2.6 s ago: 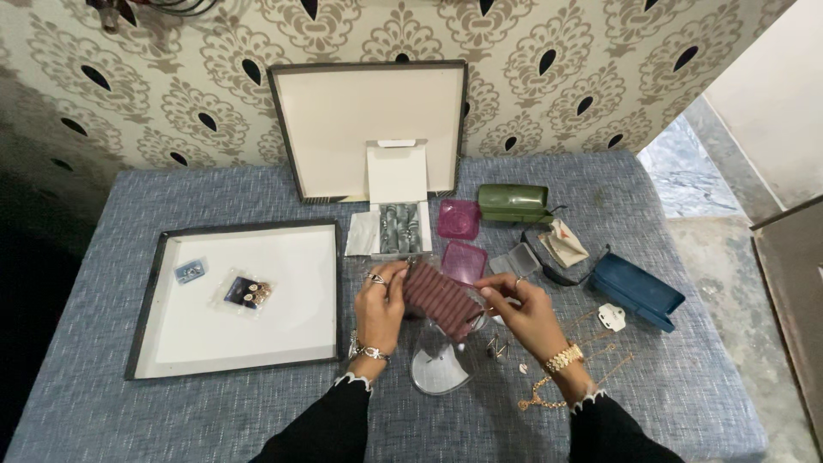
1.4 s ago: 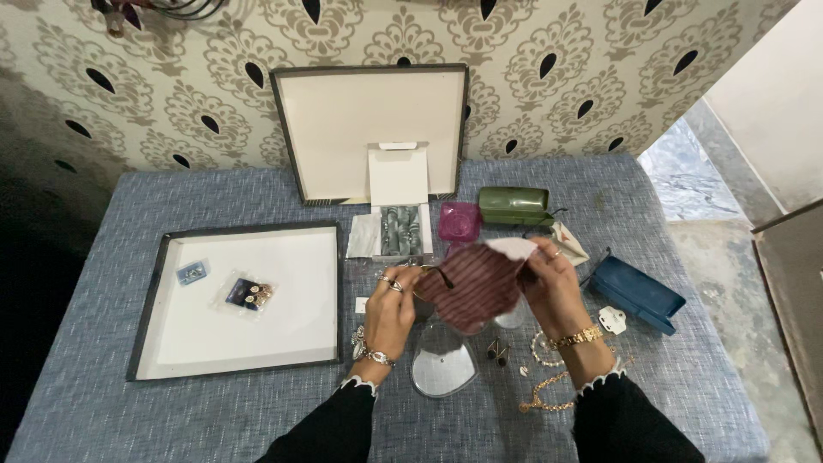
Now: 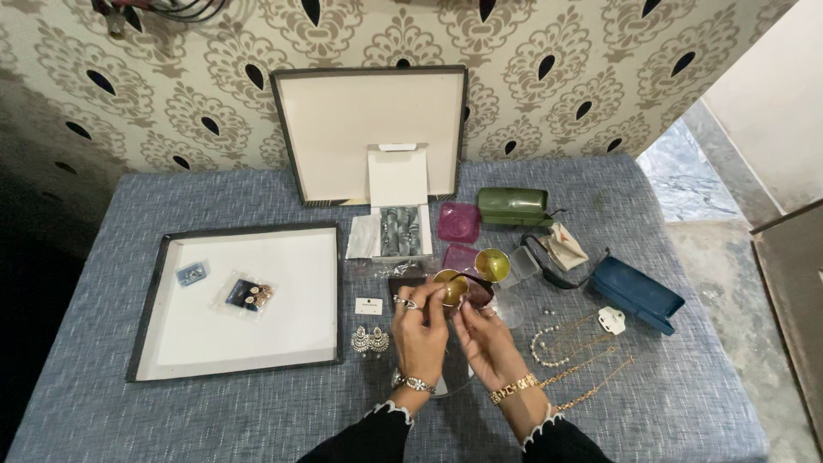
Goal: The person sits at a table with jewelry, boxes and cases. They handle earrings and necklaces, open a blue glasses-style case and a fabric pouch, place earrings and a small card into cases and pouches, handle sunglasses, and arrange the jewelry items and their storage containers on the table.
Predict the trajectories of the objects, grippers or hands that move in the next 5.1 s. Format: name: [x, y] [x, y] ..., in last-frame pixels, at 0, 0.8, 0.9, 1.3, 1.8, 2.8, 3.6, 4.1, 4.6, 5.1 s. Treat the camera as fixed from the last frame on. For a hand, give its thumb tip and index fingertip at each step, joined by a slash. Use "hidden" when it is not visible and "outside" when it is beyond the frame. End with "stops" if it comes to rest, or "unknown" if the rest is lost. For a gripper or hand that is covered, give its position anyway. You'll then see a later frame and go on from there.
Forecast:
yellow-lens sunglasses: [471, 275] [483, 279] [479, 273] [485, 266] [478, 276] [459, 280] [440, 275] [442, 263] stops
maroon striped cloth: [478, 295] [471, 299] [471, 300] [480, 294] [474, 306] [494, 272] [519, 303] [465, 282] [471, 297] [477, 292]
left hand: [439, 293]/[439, 287] [446, 298]/[448, 290] [446, 299]/[448, 291] [461, 303]/[464, 294] [449, 300]/[447, 285] [430, 291]/[432, 271] [428, 294]/[442, 293] [438, 296]/[454, 290] [430, 294]/[444, 290] [437, 291]/[449, 285]
right hand: [471, 310]/[468, 298] [464, 310]/[459, 302] [464, 307]/[459, 305] [478, 286]/[468, 298] [472, 292]/[466, 309] [494, 293]/[501, 288] [517, 274]/[518, 287] [456, 310]/[449, 283] [442, 330]/[432, 312] [451, 325]/[443, 310]

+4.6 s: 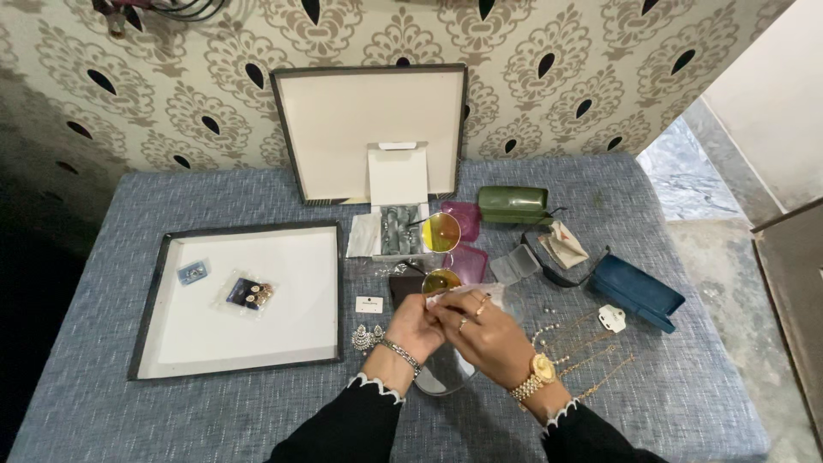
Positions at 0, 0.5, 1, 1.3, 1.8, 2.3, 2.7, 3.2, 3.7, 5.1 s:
yellow-lens sunglasses: [441, 258] [447, 258] [462, 270] [469, 273] [469, 268] [466, 266] [443, 267] [461, 272] [549, 264] [597, 213]
maroon striped cloth: [473, 295] [479, 289] [492, 252] [491, 234] [490, 250] [511, 251] [517, 317] [494, 319] [580, 311] hidden
left hand: [432, 293]/[446, 289] [438, 290]/[451, 284] [445, 293]/[465, 294] [446, 298]/[466, 298] [449, 298]/[465, 295] [435, 293]/[446, 285] [406, 260]/[408, 260] [452, 288]/[460, 280] [448, 296]/[459, 297] [433, 284]/[443, 289]
right hand: [444, 328]/[434, 309] [453, 322]/[445, 307] [470, 274]/[459, 257] [495, 242]/[489, 224] [488, 259]/[484, 245] [516, 251]/[511, 239] [508, 273]/[495, 259] [477, 281]/[470, 278] [564, 274]/[558, 276] [595, 227]/[600, 226]

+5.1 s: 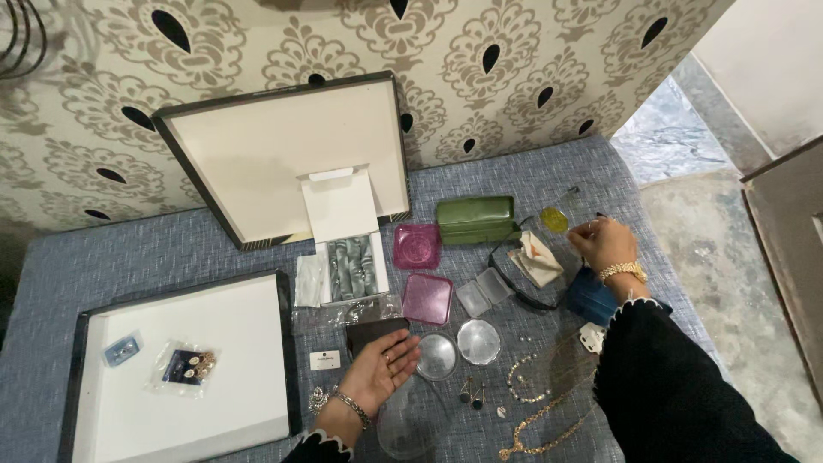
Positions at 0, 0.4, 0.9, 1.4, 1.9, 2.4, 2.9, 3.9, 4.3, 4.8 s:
yellow-lens sunglasses: [570, 226] [563, 230] [561, 232] [564, 244] stops
maroon striped cloth: hidden hidden hidden [583, 233] [567, 225] [576, 220] stops
left hand: [393, 334]/[406, 335] [397, 329]/[408, 329] [451, 275]/[460, 278] [528, 245]/[533, 249] [516, 255]/[527, 257] [500, 254]/[511, 254] [462, 280]/[479, 276] [276, 385]/[286, 352] [165, 437]/[178, 388] outside/[132, 424]
right hand: [570, 237]/[576, 233] [565, 239]/[569, 235] [563, 244]/[565, 238] [610, 210]/[602, 199] [583, 221]/[586, 215] [594, 223]/[598, 207] [561, 242]/[557, 224] [431, 306]/[425, 272] [368, 340]/[356, 299] [314, 351]/[311, 318]

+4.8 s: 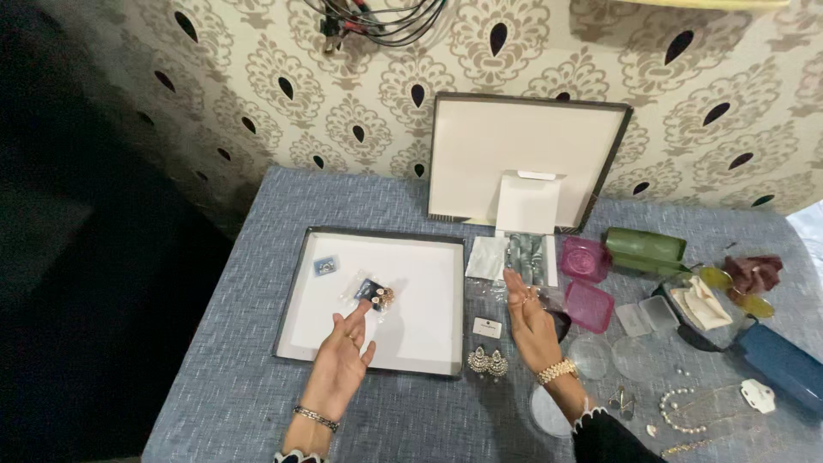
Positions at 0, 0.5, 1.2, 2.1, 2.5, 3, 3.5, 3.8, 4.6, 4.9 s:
blue card with gold earrings: [374, 295] [374, 295] [374, 295] [381, 295] [402, 296] [417, 302] [429, 312] [435, 314] [446, 313] [444, 316]
small clear plastic bag: [368, 292] [368, 292] [368, 292] [381, 286] [403, 287] [418, 291] [432, 302] [437, 302] [446, 302] [446, 303]
left hand: [336, 313]/[370, 304] [315, 311]/[347, 305] [347, 315]/[354, 316] [378, 308]/[377, 300] [387, 299]/[393, 290] [410, 296]/[417, 296] [426, 307]/[431, 300] [431, 313]/[436, 306] stops
right hand: [513, 296]/[508, 273] [454, 294]/[449, 291] [401, 302]/[403, 304] [403, 308]/[400, 297] [422, 303]/[425, 281] [452, 308]/[438, 294] [464, 317]/[448, 297] [458, 309]/[462, 300] [467, 290]/[470, 294] [471, 286]/[473, 289]

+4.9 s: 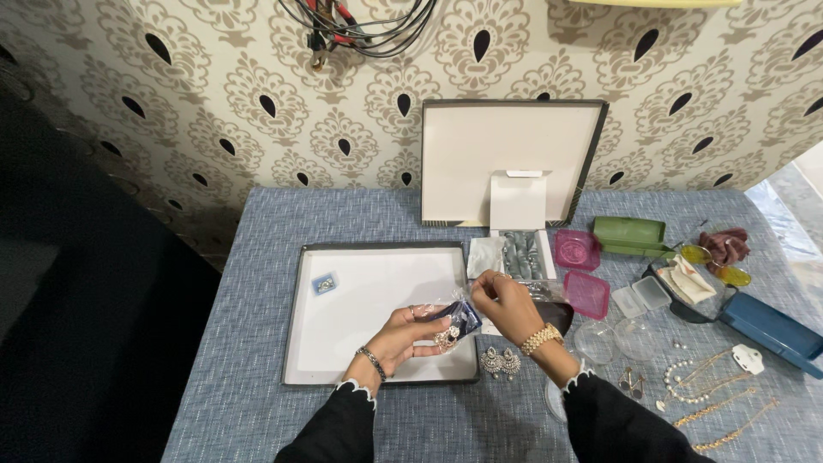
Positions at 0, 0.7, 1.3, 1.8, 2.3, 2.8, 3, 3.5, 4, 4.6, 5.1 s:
blue card with gold earrings: [457, 323] [447, 319] [453, 321] [453, 311] [473, 324] [504, 333] [514, 337] [544, 331] [573, 311] [594, 303] [589, 307]
small clear plastic bag: [457, 310] [451, 307] [458, 313] [461, 303] [482, 316] [510, 329] [520, 333] [536, 342] [540, 335] [523, 370] [511, 399]
left hand: [447, 322]/[448, 315] [433, 325]/[437, 313] [440, 330]/[445, 318] [437, 315]/[442, 302] [454, 329]/[457, 321] [486, 338]/[490, 329] [497, 343]/[500, 332] [514, 345]/[517, 336] [509, 348]/[511, 339] [502, 382]/[499, 371] [491, 410]/[486, 401]
right hand: [477, 290]/[479, 293] [495, 293]/[486, 289] [483, 308]/[478, 300] [485, 314]/[482, 311] [504, 319]/[499, 310] [523, 344]/[522, 325] [534, 343]/[532, 329] [564, 331]/[563, 326] [594, 310]/[588, 306] [614, 293]/[606, 292] [606, 296]/[597, 295]

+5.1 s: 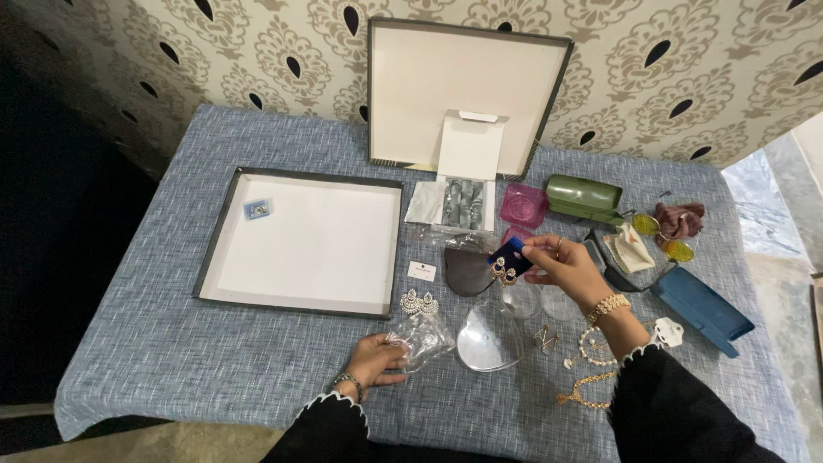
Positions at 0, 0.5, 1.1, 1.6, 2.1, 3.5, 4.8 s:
blue card with gold earrings: [509, 260] [508, 262] [479, 278] [467, 274] [470, 272] [470, 252] [472, 258]
left hand: [405, 351]/[406, 343] [393, 346]/[363, 350] [474, 289]/[473, 274] [463, 273]/[469, 274] [474, 281]/[474, 273] [468, 250]/[469, 258] [488, 264]/[492, 258]
right hand: [528, 251]/[523, 250] [526, 252]/[520, 251] [493, 264]/[480, 262] [492, 277]/[484, 269] [488, 283]/[485, 267] [484, 262]/[488, 255] [497, 267]/[500, 256]

